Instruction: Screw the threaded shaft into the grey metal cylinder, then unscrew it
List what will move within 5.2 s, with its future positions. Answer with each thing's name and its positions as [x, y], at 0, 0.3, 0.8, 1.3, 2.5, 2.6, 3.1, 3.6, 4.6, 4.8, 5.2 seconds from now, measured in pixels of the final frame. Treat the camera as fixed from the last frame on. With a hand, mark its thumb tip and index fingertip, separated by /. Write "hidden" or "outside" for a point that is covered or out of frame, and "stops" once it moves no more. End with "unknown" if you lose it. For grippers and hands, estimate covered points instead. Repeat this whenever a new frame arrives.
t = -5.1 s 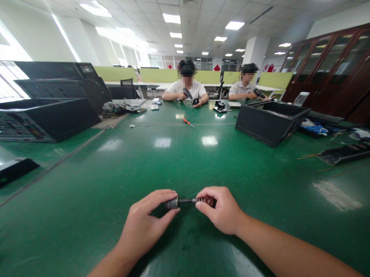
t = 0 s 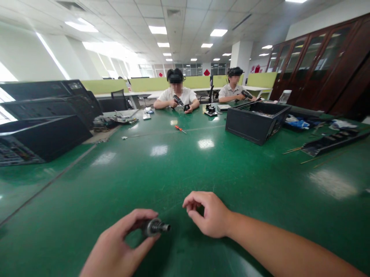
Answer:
grey metal cylinder: [152, 227] [174, 208] [177, 214] [176, 213] stops
dark threaded shaft: [164, 228] [187, 202] [193, 209] [190, 207] stops
left hand: [165, 230]/[163, 218] [180, 211]/[180, 203] [182, 217]/[185, 207] [180, 215]/[183, 206] [178, 216]/[182, 206] stops
right hand: [190, 218]/[184, 210] [196, 211]/[186, 197] [192, 216]/[186, 208] [187, 208]/[188, 211] stops

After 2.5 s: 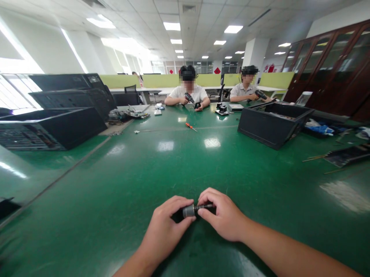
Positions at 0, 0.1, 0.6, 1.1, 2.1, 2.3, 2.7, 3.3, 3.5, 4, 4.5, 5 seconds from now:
right hand: [201, 212]/[200, 210] [201, 212]/[200, 211] [201, 211]/[200, 210] [202, 212]/[201, 211] [202, 211]/[201, 210] [202, 211]/[201, 210] [202, 211]/[201, 210] [202, 210]/[202, 208] [202, 210]/[202, 208] [202, 208]/[202, 207] [203, 207]/[202, 207] [203, 205]/[202, 206]

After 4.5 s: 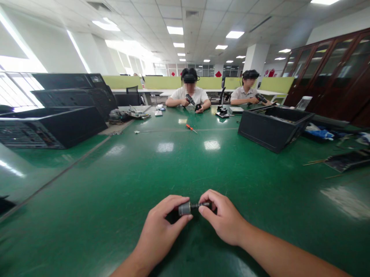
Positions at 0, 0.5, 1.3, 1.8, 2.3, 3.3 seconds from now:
grey metal cylinder: [184, 209] [184, 208] [182, 207] [182, 206] [181, 205] [177, 203]
left hand: [188, 214]/[190, 202] [187, 213]/[189, 202] [186, 212]/[188, 201] [185, 211]/[187, 200] [184, 210]/[186, 199] [179, 207]/[182, 198]

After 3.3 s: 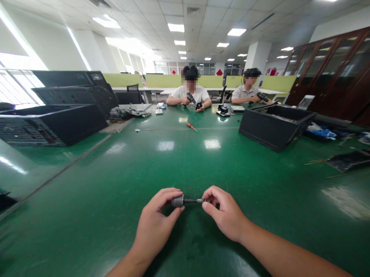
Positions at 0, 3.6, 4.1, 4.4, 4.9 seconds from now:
right hand: [204, 205]/[203, 205] [207, 221]/[196, 224] [203, 226]/[190, 217] [200, 226]/[188, 206] [208, 212]/[199, 191]

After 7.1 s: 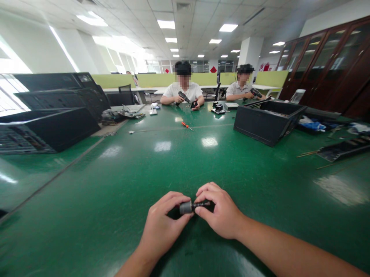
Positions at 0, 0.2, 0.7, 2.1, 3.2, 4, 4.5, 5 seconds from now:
grey metal cylinder: [186, 208] [185, 208] [185, 207] [184, 206] [183, 205] [182, 204] [179, 203] [178, 202]
dark threaded shaft: [201, 205] [201, 204] [200, 204] [199, 203] [199, 201] [197, 200] stops
left hand: [190, 209]/[191, 203] [190, 210]/[191, 203] [189, 210]/[191, 202] [189, 209]/[190, 201] [187, 208]/[189, 201] [186, 207]/[187, 199] [185, 206]/[185, 197] [183, 205]/[185, 197]
right hand: [198, 210]/[195, 207] [199, 210]/[196, 208] [199, 209]/[196, 207] [196, 207]/[198, 205] [197, 204]/[199, 204] stops

